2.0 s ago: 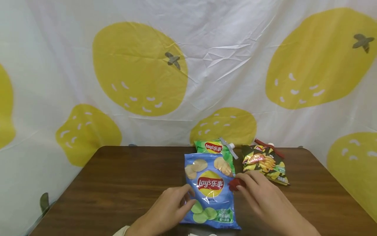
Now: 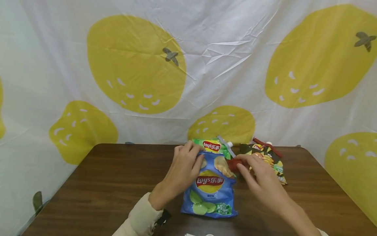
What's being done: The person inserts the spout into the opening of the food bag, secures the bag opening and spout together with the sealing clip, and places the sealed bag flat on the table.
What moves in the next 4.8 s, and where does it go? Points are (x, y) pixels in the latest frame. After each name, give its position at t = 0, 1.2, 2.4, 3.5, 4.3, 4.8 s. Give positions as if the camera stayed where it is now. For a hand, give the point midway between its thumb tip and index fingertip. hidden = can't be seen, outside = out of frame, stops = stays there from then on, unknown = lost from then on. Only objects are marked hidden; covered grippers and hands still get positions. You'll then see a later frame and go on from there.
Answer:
blue Lay's chip bag: (209, 185) (204, 190) (203, 192) (203, 194) (202, 196) (202, 199)
red spout: (233, 165) (227, 169) (229, 171) (223, 172) (217, 171) (216, 175)
left hand: (206, 152) (212, 161) (213, 162) (211, 161) (215, 167) (216, 170)
right hand: (235, 160) (227, 165) (224, 167) (218, 168) (212, 160) (212, 168)

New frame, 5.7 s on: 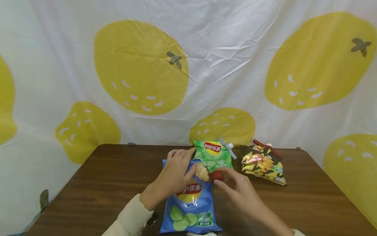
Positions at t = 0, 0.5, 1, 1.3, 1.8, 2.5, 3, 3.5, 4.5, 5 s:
blue Lay's chip bag: (189, 197) (190, 191) (188, 190) (189, 189) (190, 191) (197, 193) (197, 202) (199, 201) (196, 195) (196, 195)
red spout: (216, 176) (213, 170) (211, 170) (210, 169) (209, 168) (209, 163) hidden hidden hidden hidden
left hand: (199, 158) (197, 156) (200, 163) (201, 162) (197, 161) (205, 162) (210, 174) (210, 173) (203, 166) (203, 166)
right hand: (215, 173) (211, 168) (209, 166) (206, 165) (204, 165) (207, 158) stops

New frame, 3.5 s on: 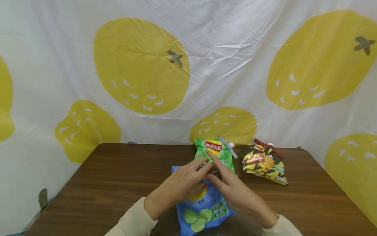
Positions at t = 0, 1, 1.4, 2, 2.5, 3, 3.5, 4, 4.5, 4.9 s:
blue Lay's chip bag: (200, 201) (197, 195) (196, 195) (196, 194) (196, 194) (198, 196) stops
white sealing clip: hidden hidden hidden (225, 195) (215, 177) (209, 176) (210, 174) (210, 174) (212, 174) (204, 170)
left hand: (211, 172) (204, 166) (204, 166) (203, 165) (206, 165) (206, 169) (206, 168) (207, 167) (207, 167) (196, 161)

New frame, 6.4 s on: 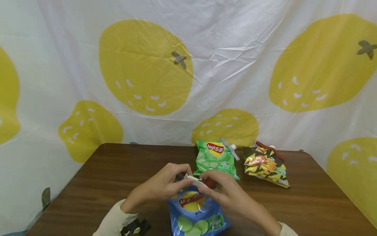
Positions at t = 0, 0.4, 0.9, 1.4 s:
blue Lay's chip bag: (195, 209) (190, 204) (175, 204) (168, 183)
red spout: (209, 183) (205, 176) (188, 174) (180, 156)
white sealing clip: (198, 183) (196, 178) (184, 179) (177, 160)
left hand: (194, 178) (190, 171) (174, 167) (148, 171)
right hand: (201, 182) (201, 175) (195, 185) (187, 171)

